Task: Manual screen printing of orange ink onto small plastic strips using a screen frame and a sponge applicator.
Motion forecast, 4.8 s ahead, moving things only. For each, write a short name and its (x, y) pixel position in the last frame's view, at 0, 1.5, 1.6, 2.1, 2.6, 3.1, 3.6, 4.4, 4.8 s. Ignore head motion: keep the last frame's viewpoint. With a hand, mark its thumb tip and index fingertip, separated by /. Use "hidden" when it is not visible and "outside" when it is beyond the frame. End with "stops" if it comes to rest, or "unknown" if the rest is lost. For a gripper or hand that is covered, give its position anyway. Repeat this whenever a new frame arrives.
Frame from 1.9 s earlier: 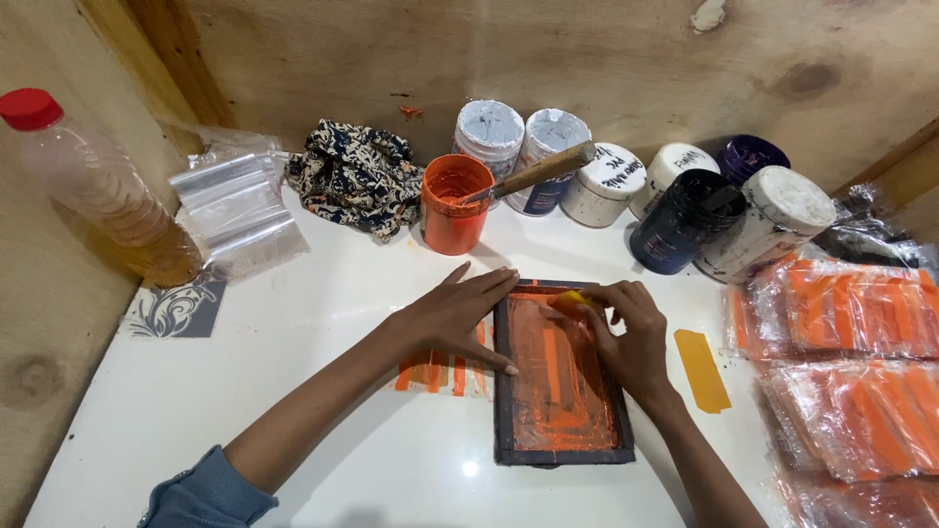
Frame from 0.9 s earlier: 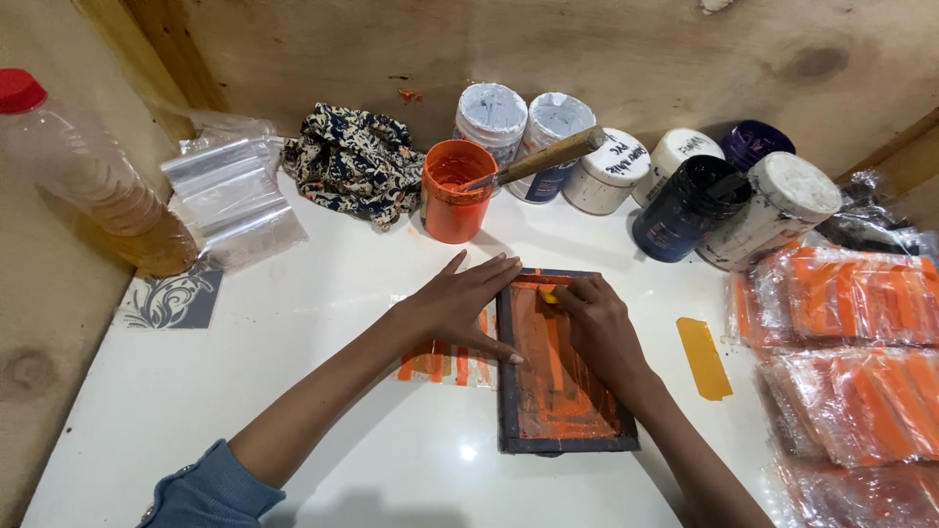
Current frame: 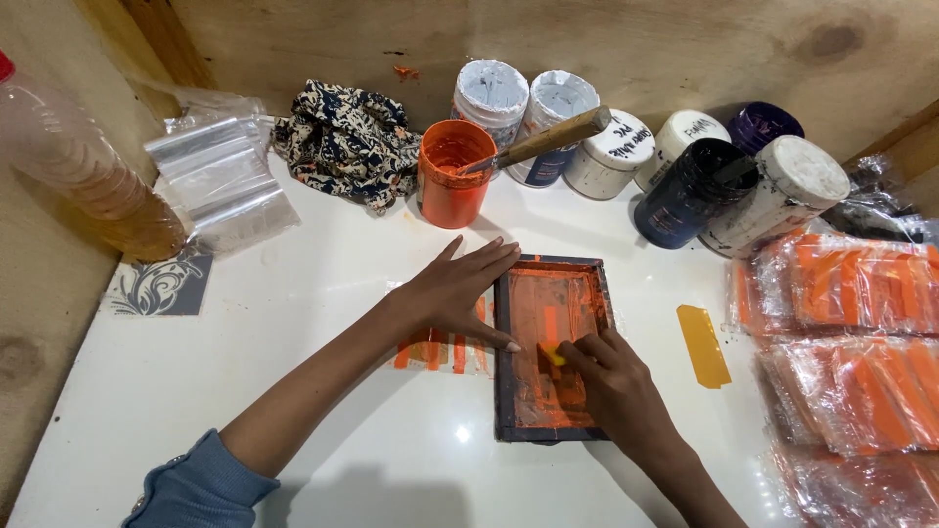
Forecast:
small yellow squeegee: (552, 355) (530, 307) (532, 319) (551, 385) (564, 275) (551, 285) (552, 351) (599, 292) (599, 290)
left hand: (513, 353)/(519, 249) (515, 359)/(522, 251) (516, 358)/(522, 251) (512, 354)/(519, 248) (517, 358)/(520, 252) (517, 358)/(520, 251) (512, 352)/(519, 247) (512, 296)/(507, 245) (382, 273)/(385, 282)
right hand: (577, 371)/(562, 346) (556, 308)/(541, 311) (558, 322)/(541, 325) (581, 391)/(560, 380) (580, 280)/(572, 275) (566, 287)/(556, 286) (578, 362)/(562, 346) (612, 289)/(611, 262) (609, 284)/(613, 260)

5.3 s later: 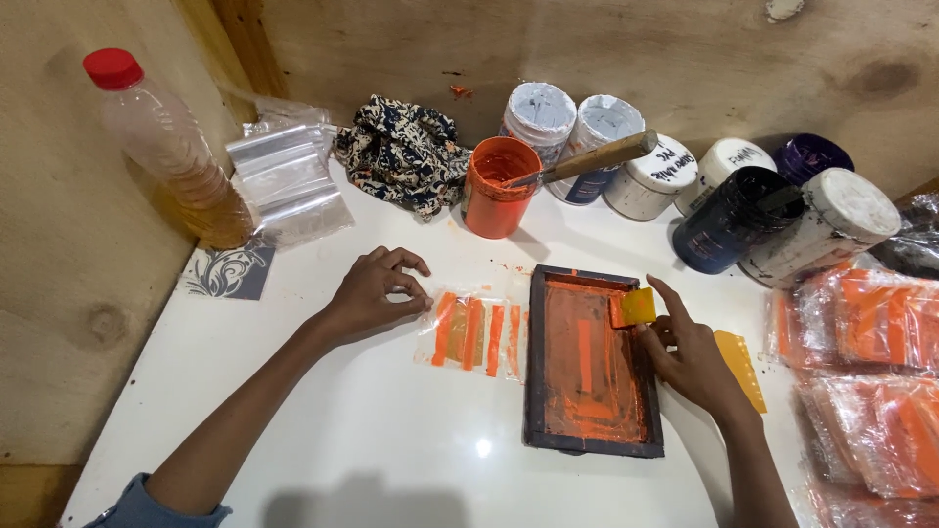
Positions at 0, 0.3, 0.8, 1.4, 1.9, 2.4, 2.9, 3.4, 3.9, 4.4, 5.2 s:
small yellow squeegee: (632, 308) (632, 309) (634, 308) (630, 307) (629, 308) (633, 307) (634, 307) (635, 306) (636, 305) (676, 293) (637, 297)
dark screen printing frame: (591, 361) (592, 361) (594, 360) (594, 360) (595, 361) (600, 359) (602, 358) (603, 356) (606, 354) (654, 338) (601, 349)
left hand: (425, 304)/(424, 310) (424, 307)/(423, 311) (424, 308)/(422, 311) (425, 308)/(423, 312) (423, 310)/(423, 313) (423, 309)/(423, 313) (424, 311)/(423, 312) (424, 312)/(423, 314) (424, 311)/(423, 314) (412, 301)/(408, 308) (402, 291)/(404, 295)
right hand: (643, 329)/(646, 281) (644, 335)/(639, 281) (644, 337)/(638, 279) (645, 339)/(638, 281) (642, 342)/(635, 299) (647, 346)/(640, 304) (650, 346)/(643, 305) (651, 346)/(643, 305) (651, 350)/(643, 305) (687, 339)/(683, 284) (650, 336)/(645, 290)

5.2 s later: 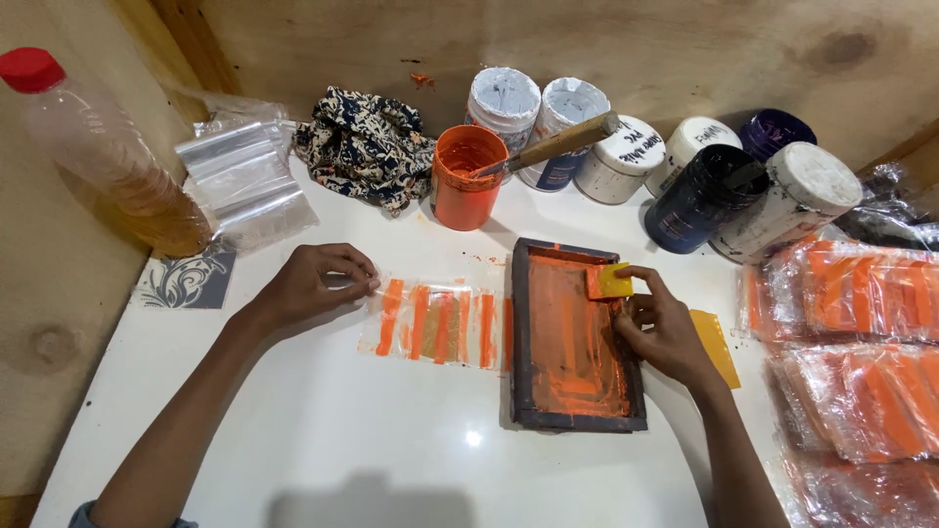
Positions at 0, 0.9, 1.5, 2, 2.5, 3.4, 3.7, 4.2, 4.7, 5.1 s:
small yellow squeegee: (609, 282) (601, 286) (604, 291) (604, 290) (579, 274) (552, 287) (554, 313) (555, 351) (561, 394) (578, 272)
left hand: (370, 289)/(372, 294) (504, 365)/(506, 260) (528, 370)/(526, 256) (524, 370)/(528, 258) (524, 372)/(525, 259) (524, 370)/(526, 259) (521, 370)/(524, 259) (515, 366)/(522, 251) (516, 367)/(523, 252) (520, 370)/(524, 259)
right hand: (624, 319)/(617, 274) (614, 327)/(609, 278) (618, 328)/(612, 283) (612, 286)/(627, 276) (593, 277)/(591, 261) (563, 289)/(559, 288) (568, 317)/(563, 318) (579, 362)/(567, 346) (593, 400)/(569, 386) (596, 276)/(586, 271)

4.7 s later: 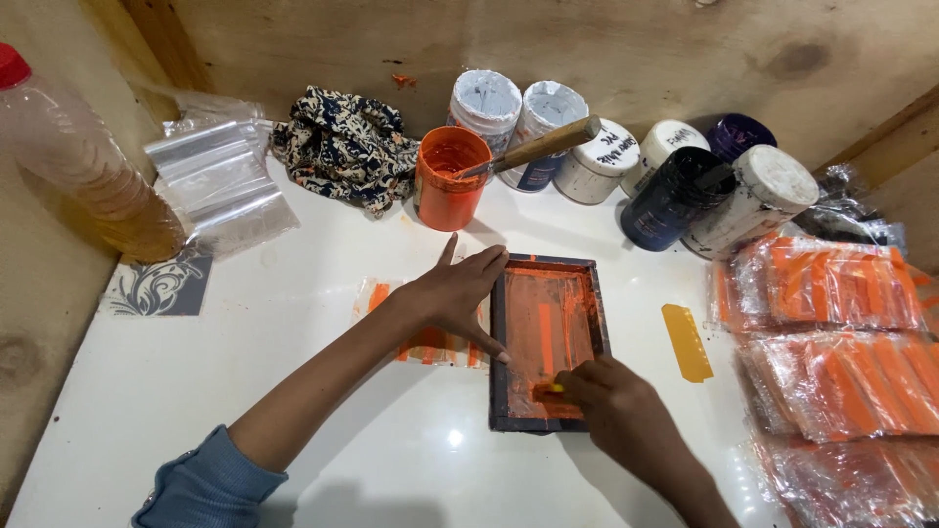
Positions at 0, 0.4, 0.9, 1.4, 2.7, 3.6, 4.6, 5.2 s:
small yellow squeegee: (549, 390) (562, 270) (558, 293) (556, 336) (542, 264) (541, 346) (586, 286) (585, 291)
clear plastic strip with orange stripes: (440, 343) (440, 343) (440, 343) (440, 343) (440, 343) (440, 343) (440, 343) (429, 328)
left hand: (504, 365)/(507, 252) (509, 368)/(509, 258) (511, 367)/(510, 258) (504, 364)/(508, 251) (513, 367)/(510, 256) (508, 366)/(511, 258) (412, 265)/(406, 265) (368, 298)/(364, 299)
right hand: (580, 394)/(557, 382) (579, 274)/(569, 269) (572, 302)/(563, 300) (574, 352)/(565, 337) (548, 266)/(547, 265) (563, 344)/(546, 344) (594, 284)/(598, 260) (600, 320)/(594, 269)

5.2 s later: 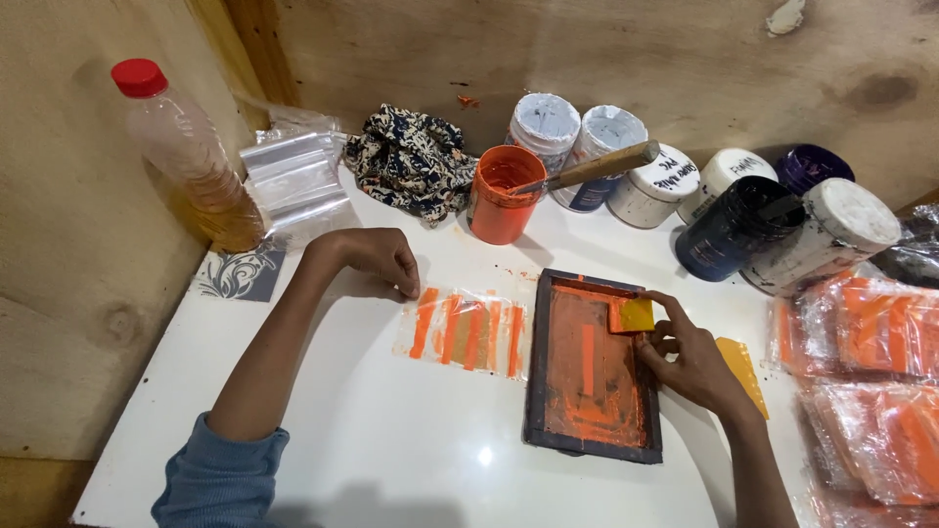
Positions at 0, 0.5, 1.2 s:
clear plastic strip with orange stripes: (472, 333) (479, 335) (492, 336)

